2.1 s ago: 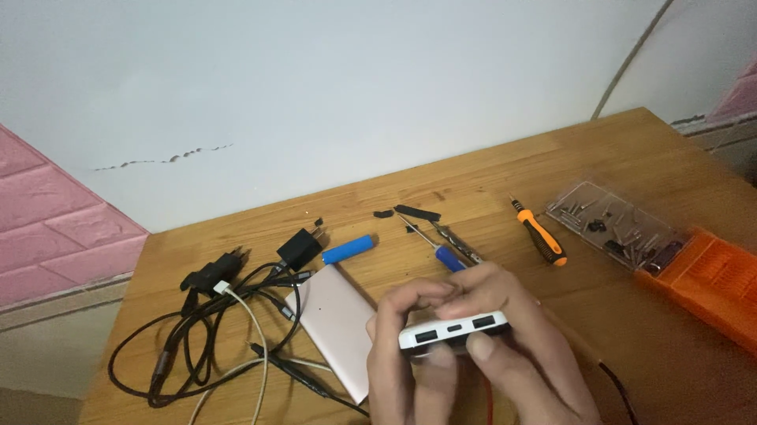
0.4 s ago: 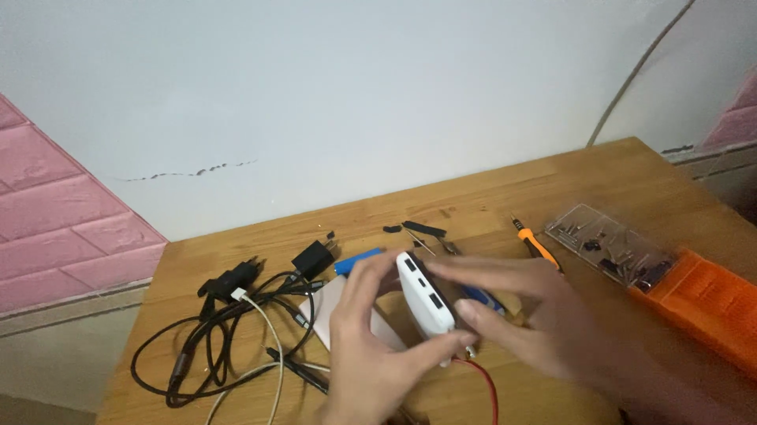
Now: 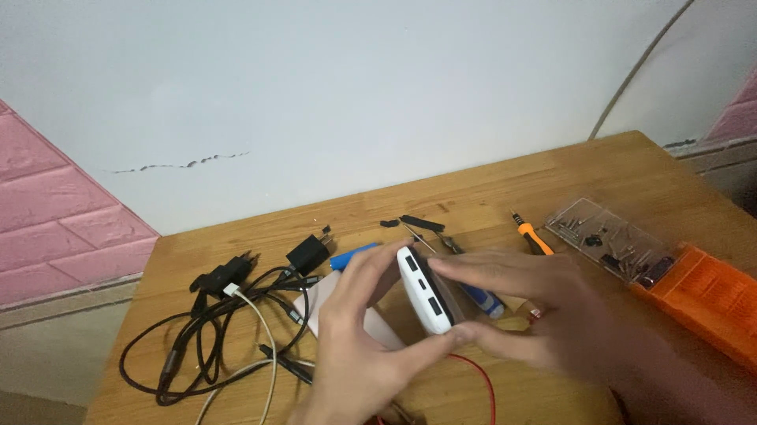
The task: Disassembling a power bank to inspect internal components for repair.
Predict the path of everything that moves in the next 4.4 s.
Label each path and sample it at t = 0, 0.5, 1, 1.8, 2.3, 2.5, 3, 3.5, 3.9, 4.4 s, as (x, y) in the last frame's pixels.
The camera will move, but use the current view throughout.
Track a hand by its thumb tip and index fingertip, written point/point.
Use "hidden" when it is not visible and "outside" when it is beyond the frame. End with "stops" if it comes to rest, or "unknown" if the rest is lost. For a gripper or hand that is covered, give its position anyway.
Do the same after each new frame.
white power bank body with wired battery: (426, 293) (431, 296) (429, 296) (432, 298) (429, 300) (436, 308) (440, 305) (448, 309) stops
left hand: (467, 338)/(416, 242) (463, 366)/(428, 252) (463, 349)/(418, 250) (459, 339)/(423, 246) (453, 349)/(422, 250) (459, 359)/(430, 255) (458, 354)/(426, 264) (466, 358)/(434, 262) (468, 359)/(434, 265) (473, 362)/(441, 259)
right hand: (469, 348)/(435, 263) (468, 350)/(429, 286) (461, 347)/(433, 286) (454, 340)/(421, 279) (463, 358)/(418, 284) (463, 360)/(418, 246) (462, 346)/(421, 255) (478, 324)/(422, 253) (469, 356)/(431, 274) (476, 318)/(437, 271)

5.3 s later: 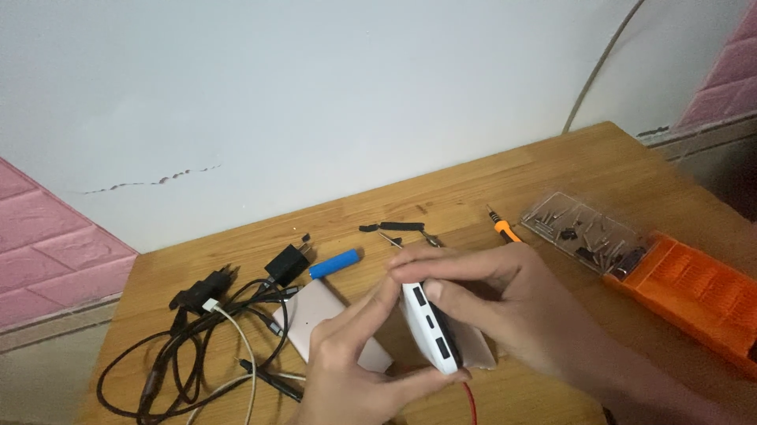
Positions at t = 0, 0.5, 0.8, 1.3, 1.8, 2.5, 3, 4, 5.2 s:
white power bank body with wired battery: (431, 327) (452, 341) (440, 335) (421, 317) (421, 314) (416, 318) (418, 314) (417, 318) (398, 299)
white power bank cover with black pad: (470, 342) (489, 342) (482, 343) (468, 323) (468, 317) (464, 319) (463, 314) (465, 316) (453, 311)
left hand: (456, 376)/(419, 273) (467, 383)/(435, 280) (463, 372)/(421, 278) (460, 368)/(415, 262) (449, 365)/(415, 262) (447, 379)/(412, 282) (448, 377)/(414, 271) (448, 372)/(416, 278) (420, 334)/(386, 257)
right hand: (436, 302)/(399, 278) (444, 288)/(417, 279) (443, 297)/(407, 267) (451, 358)/(409, 258) (441, 381)/(400, 262) (438, 388)/(402, 278) (433, 373)/(402, 270) (430, 378)/(398, 272) (457, 365)/(427, 280)

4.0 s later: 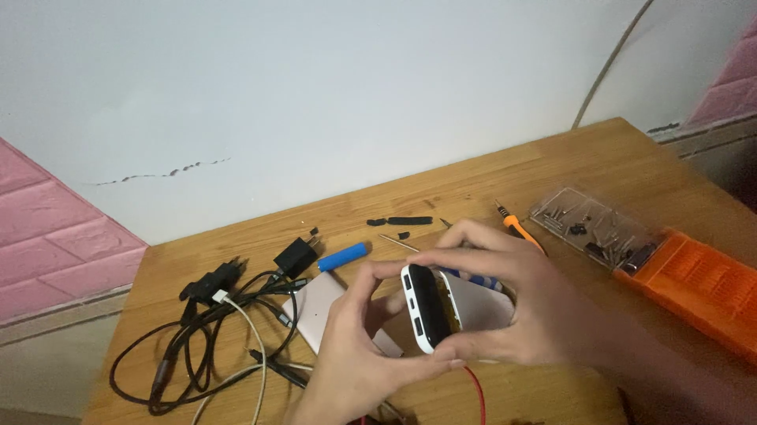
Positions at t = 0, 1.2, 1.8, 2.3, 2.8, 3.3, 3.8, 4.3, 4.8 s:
white power bank body with wired battery: (426, 309) (406, 291) (385, 296) (409, 321) (405, 318) (406, 316) (396, 316) stops
white power bank cover with black pad: (475, 307) (461, 303) (434, 307) (446, 317) (441, 313) (440, 310) (449, 288) (508, 208) (489, 216)
left hand: (457, 363)/(425, 271) (428, 326)/(394, 250) (377, 292)/(383, 243) (411, 292)/(386, 233) (407, 291)/(381, 239) (402, 293)/(374, 248) (387, 281)/(369, 250) (384, 275)/(355, 239) (386, 300)/(367, 233)
right hand: (439, 369)/(407, 264) (464, 357)/(434, 273) (427, 350)/(418, 256) (426, 315)/(417, 260) (428, 301)/(413, 272) (430, 294)/(412, 297) (455, 257)/(442, 260) (530, 206)/(524, 180) (430, 278)/(405, 243)

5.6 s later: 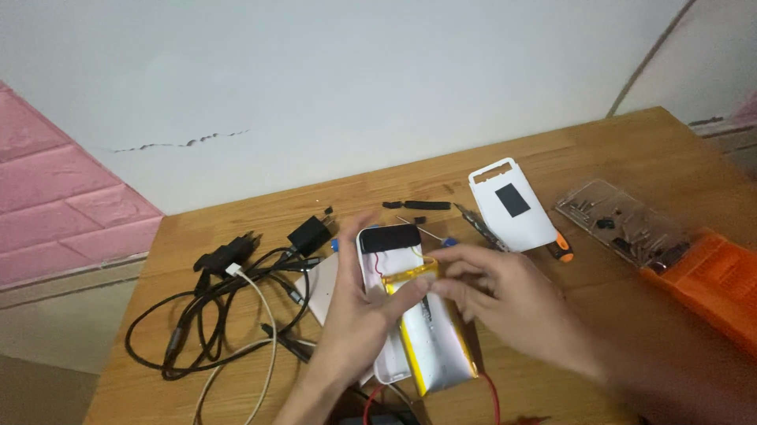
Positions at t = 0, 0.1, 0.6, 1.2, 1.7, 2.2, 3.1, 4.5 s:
white power bank body with wired battery: (402, 307) (409, 309) (423, 315) (418, 311) (446, 284) (455, 291) (465, 292) (474, 275)
left hand: (423, 285)/(376, 207) (428, 290)/(391, 219) (442, 303)/(405, 221) (440, 301)/(412, 226) (477, 295)/(460, 235) (445, 283)/(458, 252) (470, 286)/(455, 262) (469, 274)/(470, 247)
right hand: (445, 291)/(431, 261) (456, 278)/(442, 257) (449, 270)/(436, 228) (444, 273)/(437, 265) (485, 240)/(440, 230) (492, 270)/(437, 262) (491, 281)/(458, 288) (498, 250)/(430, 233)

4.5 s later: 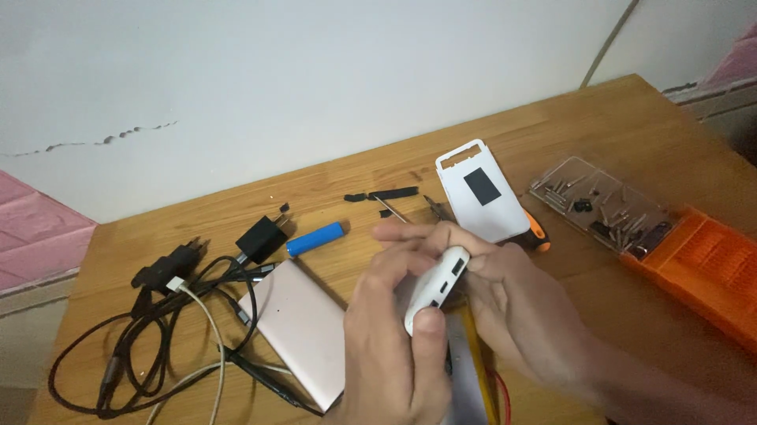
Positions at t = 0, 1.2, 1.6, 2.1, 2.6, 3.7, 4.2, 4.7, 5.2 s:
left hand: (428, 303)/(432, 264) (411, 302)/(455, 254) (414, 300)/(462, 262) (412, 309)/(461, 267) (429, 312)/(471, 267) (402, 312)/(454, 243) (393, 310)/(460, 245) (427, 308)/(460, 260) (420, 305)/(454, 263)
right hand: (466, 265)/(388, 245) (455, 273)/(403, 254) (452, 301)/(397, 258) (458, 310)/(405, 260) (465, 308)/(428, 263) (446, 318)/(411, 231) (445, 314)/(415, 236) (455, 311)/(432, 243) (451, 312)/(418, 236)

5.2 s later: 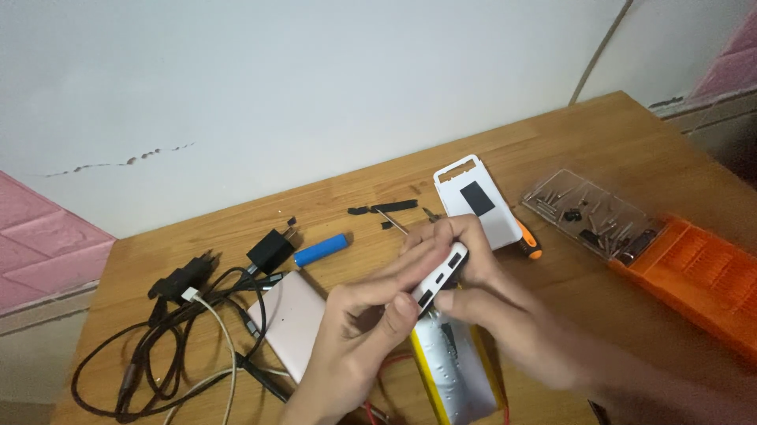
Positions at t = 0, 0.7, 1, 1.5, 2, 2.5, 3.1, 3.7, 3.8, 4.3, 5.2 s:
white power bank body with wired battery: (439, 283) (441, 283) (449, 282) (454, 280) (446, 273) (443, 273) (405, 259) (383, 274) (377, 281) (376, 281) (402, 285)
left hand: (418, 294)/(449, 259) (427, 309)/(444, 271) (438, 314)/(446, 276) (454, 313)/(460, 268) (436, 322)/(449, 257) (432, 299)/(425, 267) (363, 268)/(373, 246) (371, 277)/(379, 245) (377, 274)/(375, 238) (380, 288)/(373, 244) (402, 302)/(390, 253)
right hand: (447, 304)/(417, 237) (434, 325)/(424, 237) (426, 312)/(426, 249) (447, 317)/(443, 260) (472, 317)/(434, 238) (454, 300)/(414, 247) (439, 245)/(409, 219) (431, 272)/(394, 254) (424, 282)/(388, 261) (434, 303)/(401, 268) (425, 302)/(394, 274)

